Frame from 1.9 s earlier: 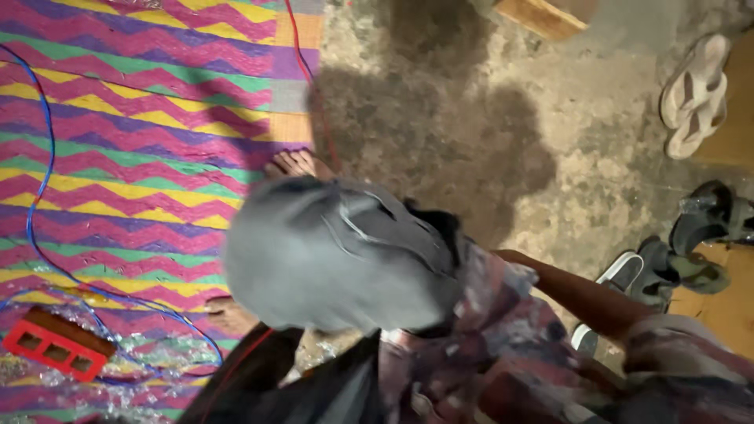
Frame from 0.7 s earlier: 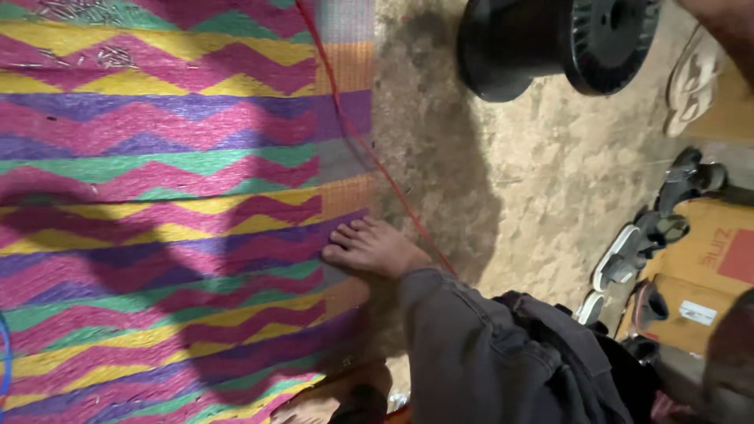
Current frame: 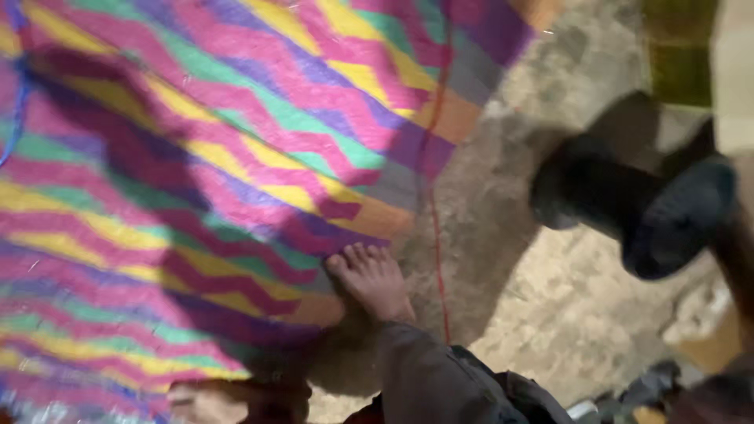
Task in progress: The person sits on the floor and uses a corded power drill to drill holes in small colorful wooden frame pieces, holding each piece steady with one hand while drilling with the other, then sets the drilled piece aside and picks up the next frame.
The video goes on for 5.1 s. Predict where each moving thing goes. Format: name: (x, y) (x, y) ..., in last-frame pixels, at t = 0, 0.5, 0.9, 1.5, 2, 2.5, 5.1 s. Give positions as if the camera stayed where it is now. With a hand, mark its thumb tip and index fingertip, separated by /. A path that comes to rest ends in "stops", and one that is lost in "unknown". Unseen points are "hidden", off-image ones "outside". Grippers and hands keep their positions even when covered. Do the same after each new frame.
teal corded power drill: hidden hidden hidden hidden hidden outside (270, 378)
low wooden stool: (673, 206) (673, 206) (653, 305) (552, 333) (477, 345) (373, 388) hidden
left hand: (339, 252)/(350, 257) (348, 261)/(352, 266) (330, 279)/(326, 249) (326, 279)/(318, 253) (328, 267)/(336, 253) (27, 405)/outside (339, 376)/(315, 373)
right hand: (420, 248)/(411, 225) (584, 296)/(593, 283) (612, 270)/(625, 262) (589, 299)/(627, 291) (522, 318)/(523, 327) (351, 263)/(338, 235) outside

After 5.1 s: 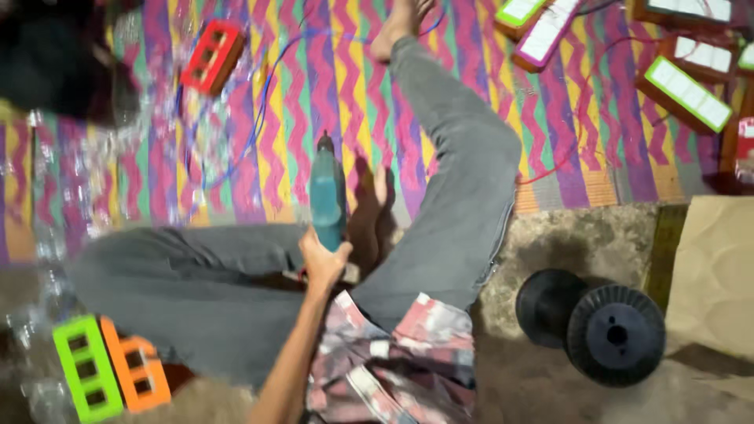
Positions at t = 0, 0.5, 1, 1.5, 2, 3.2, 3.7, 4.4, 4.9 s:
teal corded power drill: (326, 198) (318, 201) (324, 200) (342, 198) (355, 196) (359, 193) (373, 192) (386, 174) (379, 185)
orange-faced wooden frame with three holes: (120, 363) (120, 363) (120, 363) (120, 363) (120, 363) (124, 337) (224, 161) (300, 175) (310, 179)
left hand: (346, 244)/(337, 229) (340, 226)/(330, 213) (343, 219)/(333, 209) (366, 226)/(341, 206) (297, 251)/(279, 233) (178, 324)/(157, 341) (269, 172)/(243, 168) (324, 189)/(303, 159) (328, 197)/(310, 165)
right hand: (363, 11)/(371, 7) (361, 84)/(369, 84) (511, 278)/(513, 284) (329, 217)/(346, 190) (354, 220)/(356, 205) (361, 213)/(360, 208) (373, 209)/(368, 208) (392, 208)/(392, 198) (388, 217)/(388, 206)

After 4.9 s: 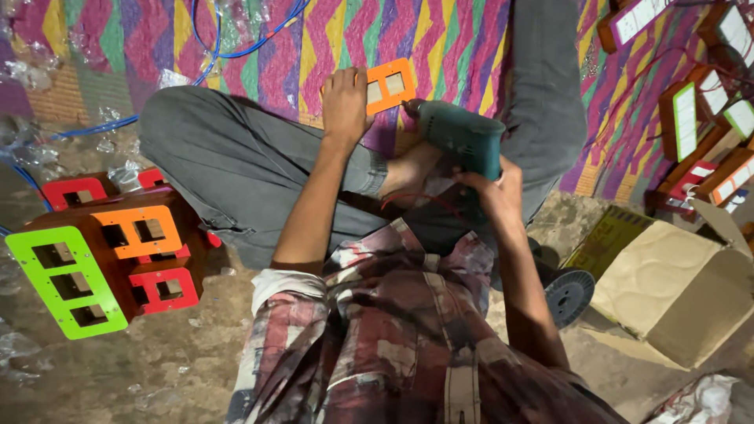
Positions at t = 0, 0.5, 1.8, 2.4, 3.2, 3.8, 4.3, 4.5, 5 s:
teal corded power drill: (463, 137) (463, 138) (473, 120) (476, 118) (468, 80) (467, 76) (466, 80) (468, 80) (463, 51)
right hand: (463, 175)/(463, 162) (466, 178)/(464, 166) (484, 156)/(485, 156) (493, 157)/(486, 151) (487, 125)/(480, 119) (488, 123)/(485, 116) (487, 128)/(483, 119) (489, 126)/(491, 119) (500, 86)/(509, 76)

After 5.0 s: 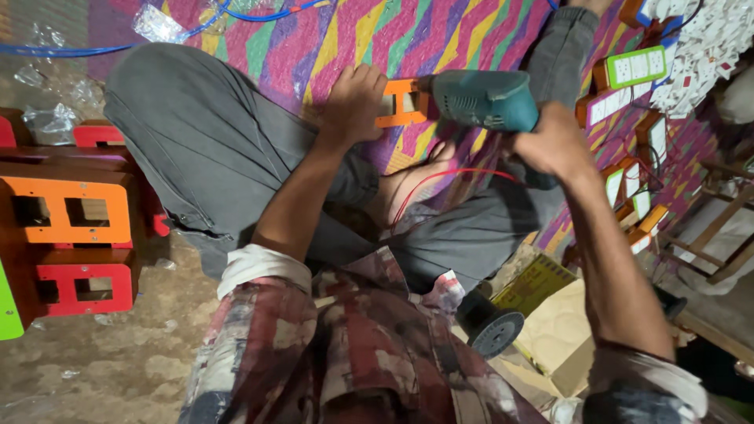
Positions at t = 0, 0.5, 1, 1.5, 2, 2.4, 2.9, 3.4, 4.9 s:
teal corded power drill: (485, 101) (495, 116) (458, 168) (462, 165) (469, 168) (469, 178) (464, 171) (465, 172) (465, 135)
orange-faced wooden frame with three holes: (384, 105) (385, 103) (382, 99) (378, 98) (366, 111) (371, 113) stops
left hand: (377, 124)/(383, 90) (377, 124)/(385, 86) (401, 110)/(357, 55) (395, 99)/(400, 94) (355, 139)/(353, 88) (359, 138)/(357, 90) (359, 136)/(361, 90) (358, 135)/(361, 91) (363, 136)/(371, 90)
right hand: (511, 146)/(519, 139) (515, 150)/(505, 160) (452, 201)/(448, 203) (457, 197)/(457, 198) (467, 202)/(461, 196) (471, 223)/(464, 214) (471, 216)/(464, 206) (472, 218)/(464, 205) (475, 182)/(474, 178)

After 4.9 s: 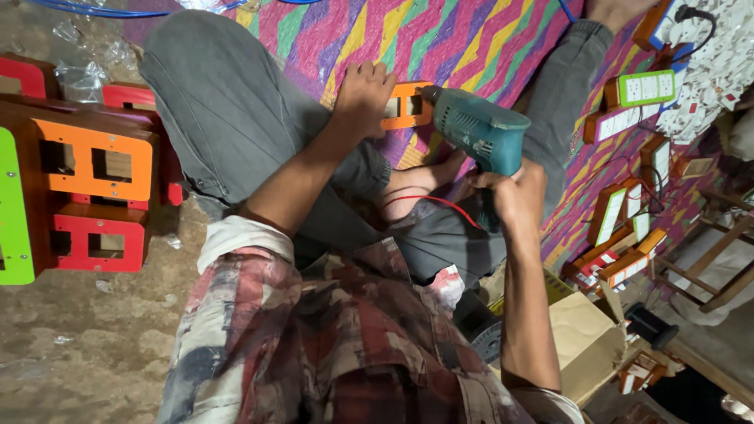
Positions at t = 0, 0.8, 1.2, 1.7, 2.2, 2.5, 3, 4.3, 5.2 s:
teal corded power drill: (479, 131) (479, 129) (478, 126) (470, 90) (509, 118) (495, 131) (490, 124) (495, 131) (489, 126)
left hand: (377, 129)/(390, 84) (378, 125)/(391, 81) (377, 127)/(390, 82) (377, 129)/(387, 84) (392, 127)/(389, 90) (379, 115)/(386, 93) (376, 115)/(384, 91) (369, 98)/(375, 88) (368, 94)/(375, 88)
right hand: (485, 178)/(485, 174) (485, 177)/(484, 171) (485, 174)/(492, 172) (486, 132)/(493, 135) (511, 159)/(514, 163) (500, 164)/(498, 170) (491, 153)/(501, 157) (489, 165)/(489, 166) (482, 158)/(487, 168)

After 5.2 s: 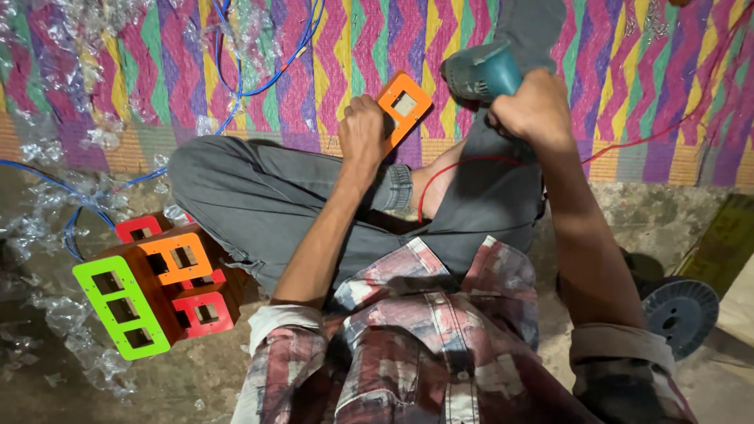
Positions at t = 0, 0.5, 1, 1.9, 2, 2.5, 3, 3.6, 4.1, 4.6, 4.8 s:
teal corded power drill: (483, 73) (483, 71) (483, 74) (444, 163) (440, 162) (434, 160) (435, 158) (430, 160) (429, 155) (471, 121) (469, 116)
right hand: (496, 108)/(510, 114) (497, 109)/(511, 115) (498, 110)/(515, 97) (457, 214)/(452, 200) (453, 213)/(448, 201) (446, 212)/(439, 197) (448, 211)/(443, 196) (445, 211)/(442, 196) (442, 203)/(443, 192) (478, 164)/(480, 159) (473, 159)/(475, 156)

